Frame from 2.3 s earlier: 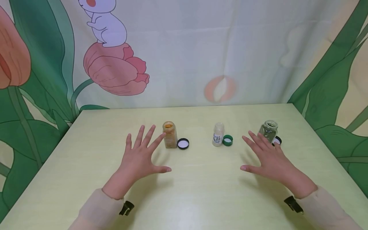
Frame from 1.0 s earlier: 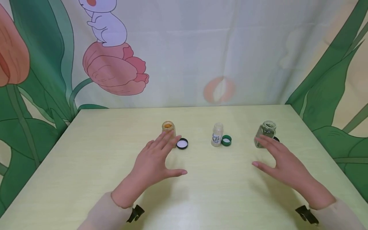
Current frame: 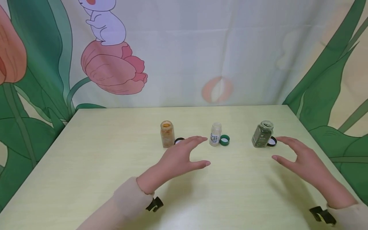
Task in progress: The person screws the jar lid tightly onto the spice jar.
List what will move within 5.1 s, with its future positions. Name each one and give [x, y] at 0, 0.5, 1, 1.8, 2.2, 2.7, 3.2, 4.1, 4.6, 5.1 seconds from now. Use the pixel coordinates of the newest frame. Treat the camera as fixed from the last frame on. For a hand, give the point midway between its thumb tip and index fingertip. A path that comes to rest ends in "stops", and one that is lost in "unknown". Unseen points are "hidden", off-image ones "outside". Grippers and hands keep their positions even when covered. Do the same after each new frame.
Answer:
left hand: [201, 147] [213, 145] [225, 143] [241, 138] [246, 133] [246, 131] [247, 130] [250, 130] stops
right hand: [260, 144] [269, 140] [273, 136] [273, 132] [269, 132] [265, 134] [262, 136] [261, 138] [260, 138] [258, 139]

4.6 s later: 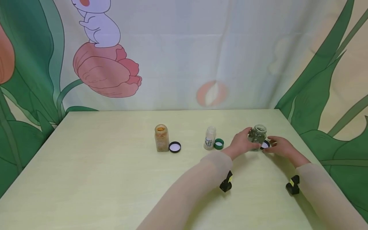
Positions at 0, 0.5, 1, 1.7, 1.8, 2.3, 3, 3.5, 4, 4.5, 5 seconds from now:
glass jar of green herbs: [258, 137] [258, 137] [258, 137] [257, 137] [257, 137] [256, 138] [251, 142] [248, 145] [243, 149] [236, 152] [232, 155]
black jar lid with white liner: [265, 144] [265, 144] [265, 145] [266, 144] [266, 144] [267, 144] [269, 142] [268, 143] [266, 144] [262, 146] [255, 147]
left hand: [244, 133] [244, 134] [244, 134] [244, 134] [244, 134] [242, 136] [238, 141] [235, 143] [231, 147] [226, 150] [221, 152]
right hand: [254, 141] [252, 142] [252, 142] [253, 141] [253, 141] [253, 142] [257, 141] [256, 142] [253, 143] [249, 145] [242, 147]

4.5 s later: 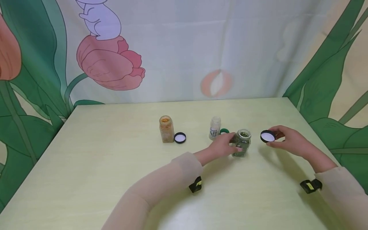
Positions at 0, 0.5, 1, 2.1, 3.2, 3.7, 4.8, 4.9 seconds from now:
glass jar of green herbs: [241, 143] [236, 145] [229, 147] [221, 149] stops
black jar lid with white liner: [268, 136] [260, 138] [253, 138] [240, 142] [235, 142] [235, 141] [230, 137] [228, 136]
left hand: [231, 141] [226, 143] [220, 144] [212, 144] stops
right hand: [254, 135] [247, 137] [240, 137] [228, 141] [224, 141] [224, 140] [218, 136] [217, 136]

